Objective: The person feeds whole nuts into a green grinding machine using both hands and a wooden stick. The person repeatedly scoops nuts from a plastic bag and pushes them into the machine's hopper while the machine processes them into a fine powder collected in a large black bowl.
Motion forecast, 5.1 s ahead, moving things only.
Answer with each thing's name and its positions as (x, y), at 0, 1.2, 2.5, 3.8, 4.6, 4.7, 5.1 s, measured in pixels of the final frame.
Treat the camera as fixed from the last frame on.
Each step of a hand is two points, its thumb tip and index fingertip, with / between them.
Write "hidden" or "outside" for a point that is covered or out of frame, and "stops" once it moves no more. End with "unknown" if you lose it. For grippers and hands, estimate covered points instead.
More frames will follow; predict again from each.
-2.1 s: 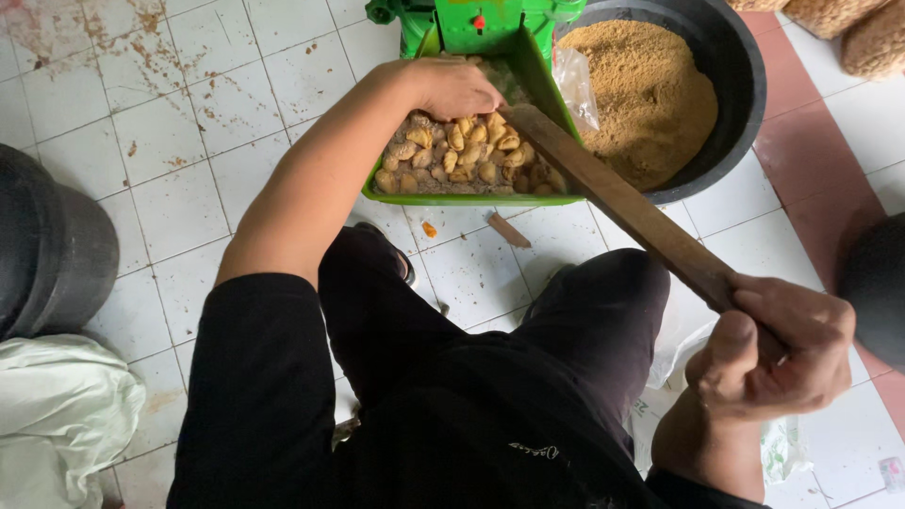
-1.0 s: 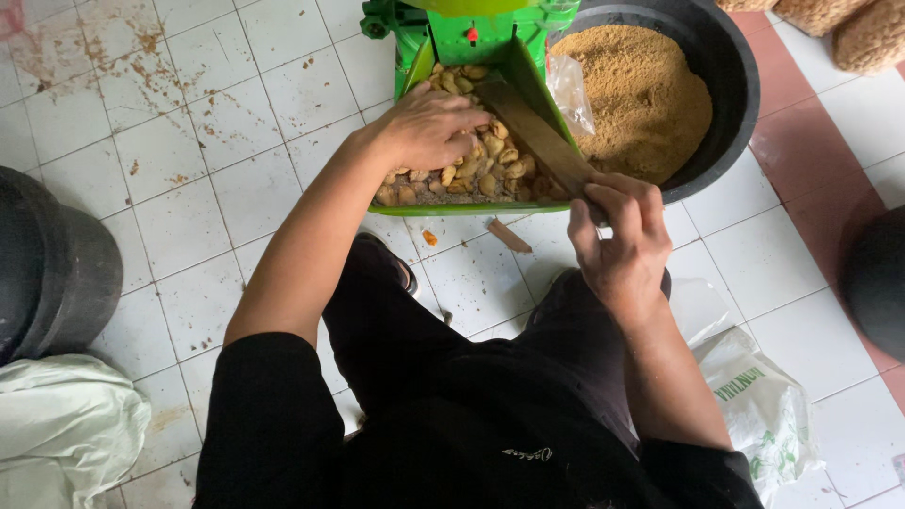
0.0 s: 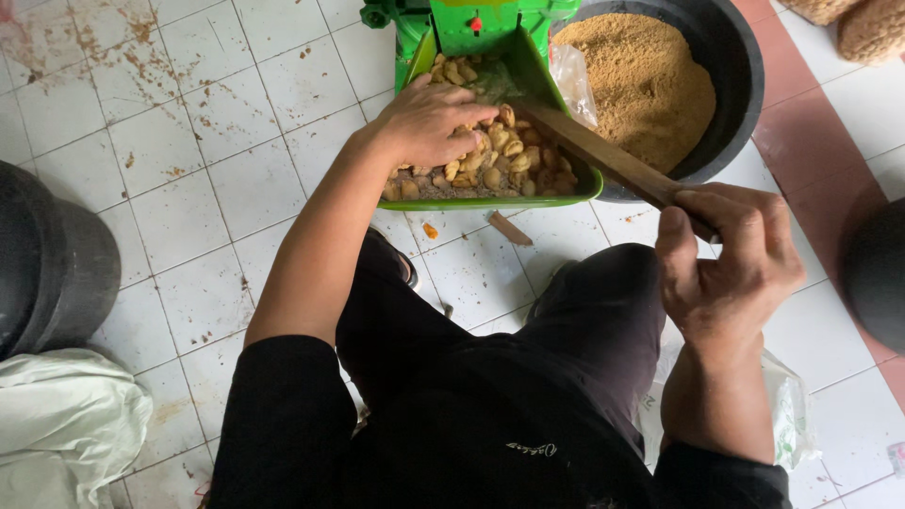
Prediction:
flat wooden stick: (615, 165) (540, 133) (539, 124) (532, 111) (564, 131) (570, 133) (551, 124)
left hand: (473, 139)/(492, 112) (475, 142)/(498, 111) (490, 149)/(497, 110) stops
right hand: (675, 202)/(689, 205) (570, 196)/(584, 183) (565, 188)/(575, 163) (553, 173)/(553, 142) (608, 198)/(615, 177) (619, 197)/(624, 177) (583, 187)/(587, 156)

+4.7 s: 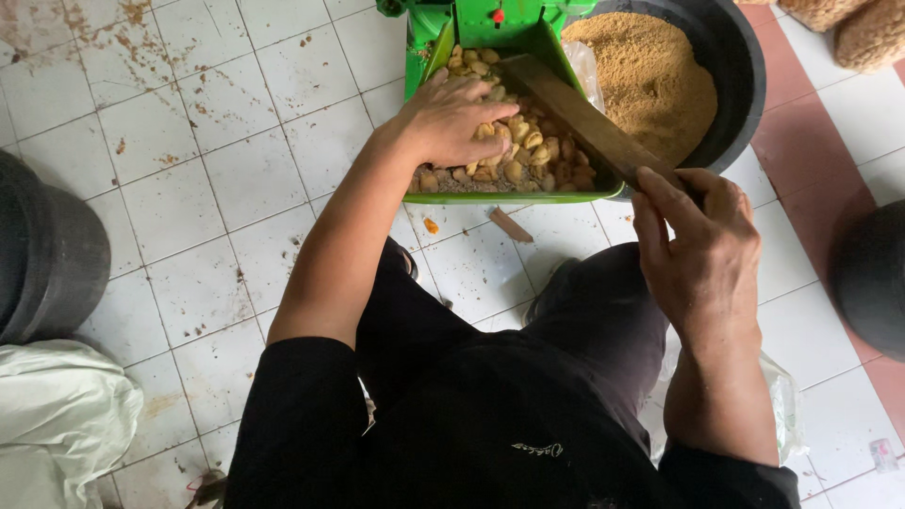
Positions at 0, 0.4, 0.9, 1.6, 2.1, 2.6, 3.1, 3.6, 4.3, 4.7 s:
flat wooden stick: (594, 131) (572, 122) (547, 107) (616, 152) (569, 132) (540, 108) (565, 122) (574, 127) (568, 129) (550, 118)
right hand: (640, 197)/(647, 177) (602, 186)/(608, 156) (564, 165)/(570, 139) (652, 211)/(657, 185) (598, 199)/(602, 175) (549, 166)/(551, 142) (591, 194)/(593, 160) (606, 190)/(608, 163) (587, 193)/(590, 161) (575, 191)/(580, 161)

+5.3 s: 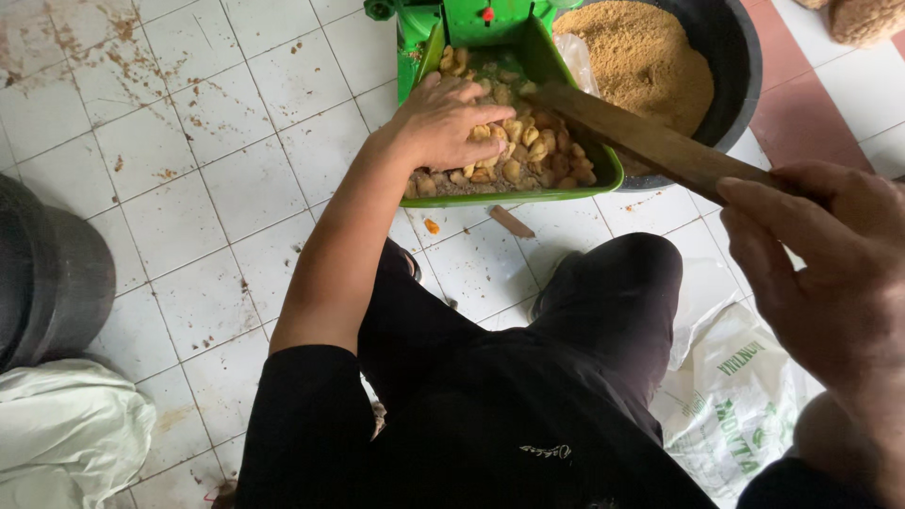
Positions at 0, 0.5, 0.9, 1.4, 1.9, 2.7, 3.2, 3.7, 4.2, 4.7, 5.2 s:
flat wooden stick: (665, 151) (573, 128) (569, 123) (576, 133) (548, 106) (590, 119) (663, 163) (580, 126) (555, 114) (533, 101) (597, 129)
pile of tan nuts: (501, 143) (500, 140) (497, 140) (497, 148) (487, 144) (499, 143) (499, 139) (496, 138) (488, 142) (479, 141) (498, 144)
right hand: (718, 202)/(721, 176) (608, 188)/(608, 160) (601, 191)/(599, 160) (598, 188)/(600, 158) (568, 169)/(568, 140) (624, 175)/(631, 157) (713, 202)/(725, 176) (606, 186)/(605, 159) (572, 175)/(575, 148) (540, 151)/(541, 131) (634, 188)/(641, 169)

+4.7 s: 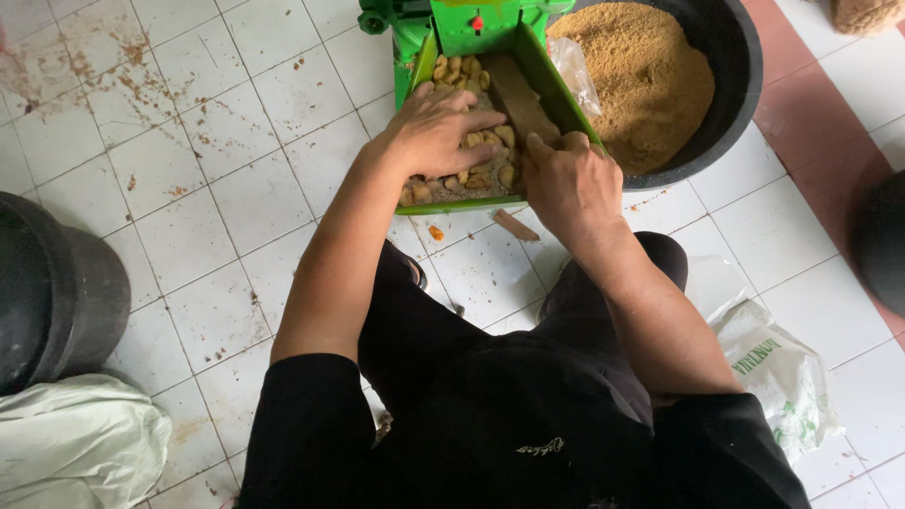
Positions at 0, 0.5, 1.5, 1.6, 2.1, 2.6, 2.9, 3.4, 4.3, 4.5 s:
flat wooden stick: (525, 107) (585, 134) (541, 118) (534, 114) (523, 109) (546, 121) (574, 150) (573, 150) (527, 113) (534, 116)
pile of tan nuts: (474, 148) (494, 150) (479, 149) (477, 150) (472, 150) (482, 151) (483, 150) (481, 151) (466, 154) (463, 158)
left hand: (497, 157)/(500, 120) (497, 152)/(501, 119) (495, 155)/(497, 120) (496, 156)/(497, 121) (496, 161)/(498, 123) (494, 153)/(499, 121) (493, 155)/(498, 122) (492, 155)/(497, 121) (489, 158)/(491, 123) (479, 161)/(486, 126)
right hand: (534, 156)/(533, 136) (624, 191)/(630, 172) (562, 182)/(563, 157) (556, 179)/(555, 155) (533, 159)/(537, 141) (571, 178)/(574, 150) (612, 213)/(617, 187) (611, 207)/(613, 190) (539, 166)/(542, 141) (541, 176)/(546, 146)

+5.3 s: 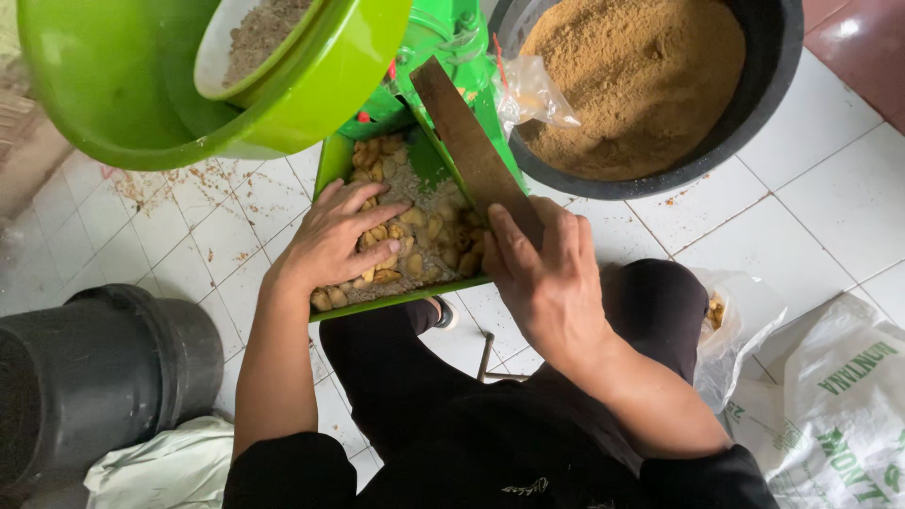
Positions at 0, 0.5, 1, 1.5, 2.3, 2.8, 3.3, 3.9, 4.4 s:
flat wooden stick: (481, 160) (461, 159) (427, 171) (449, 167) (479, 149) (468, 159) (537, 180) (441, 235) (434, 237)
pile of tan nuts: (399, 235) (399, 245) (405, 244) (397, 235) (394, 228) (397, 219) (396, 214) (396, 213) (388, 219)
left hand: (397, 247)/(402, 207) (401, 261)/(403, 215) (402, 261)/(409, 215) (398, 246)/(409, 199) (397, 240)/(406, 189) (394, 231)/(404, 185) (393, 227)/(398, 184) (404, 190)/(401, 194) (398, 190)/(375, 214)
right hand: (494, 245)/(498, 205) (493, 238)/(497, 202) (455, 271)/(446, 181) (440, 220)/(423, 140) (424, 127)/(408, 66) (453, 169)/(425, 115) (545, 220)/(495, 194) (452, 256)/(395, 232) (446, 256)/(390, 230)

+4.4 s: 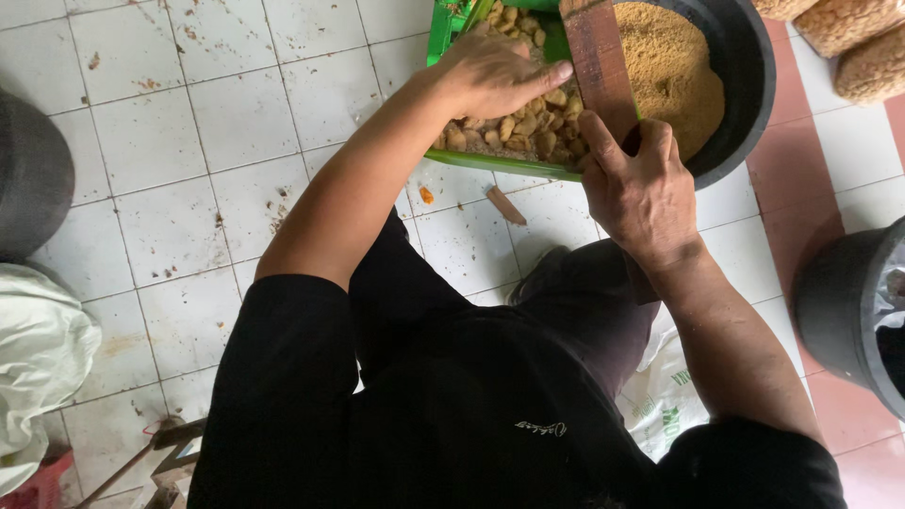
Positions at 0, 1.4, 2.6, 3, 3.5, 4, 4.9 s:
flat wooden stick: (617, 134) (596, 104) (601, 96) (660, 153) (595, 88) (602, 93) (598, 95)
left hand: (560, 84)/(498, 101) (540, 116)/(549, 82) stops
right hand: (598, 160)/(586, 109) (605, 200)/(633, 160) (610, 170)/(622, 141) (700, 239)/(713, 213) (604, 160)/(618, 135) (608, 166)/(625, 138) (606, 176)/(619, 149)

